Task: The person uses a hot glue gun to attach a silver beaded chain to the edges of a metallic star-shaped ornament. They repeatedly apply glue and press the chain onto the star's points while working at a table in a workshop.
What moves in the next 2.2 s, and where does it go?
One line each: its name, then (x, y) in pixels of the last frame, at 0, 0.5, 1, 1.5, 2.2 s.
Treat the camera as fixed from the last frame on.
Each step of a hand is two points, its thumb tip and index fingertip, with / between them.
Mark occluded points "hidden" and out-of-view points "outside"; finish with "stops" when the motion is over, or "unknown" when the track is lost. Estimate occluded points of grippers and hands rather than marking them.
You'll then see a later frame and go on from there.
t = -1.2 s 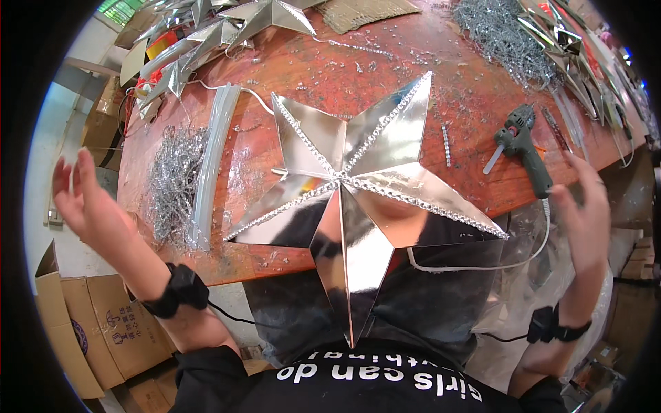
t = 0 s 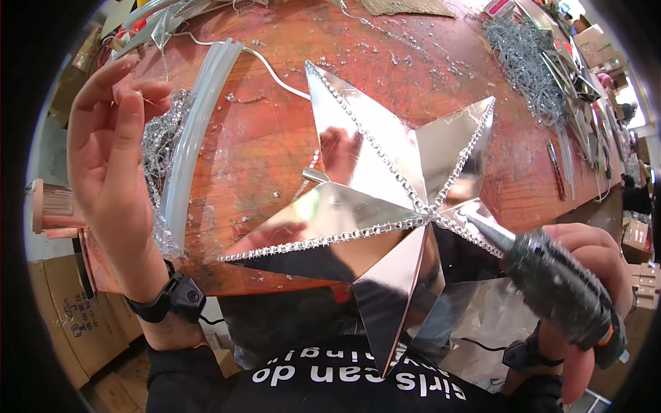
dark gray hot glue gun: (553, 281) (528, 283) (521, 311) (510, 337) (488, 380)
left hand: (127, 102)/(136, 63) (136, 102)/(131, 62) (134, 108)/(129, 74) (130, 101)/(131, 66) (123, 101)/(136, 56)
right hand: outside/(563, 259) (529, 334)/(550, 266) (521, 340)/(552, 278) (518, 318)/(541, 303) (501, 366)/(524, 338)

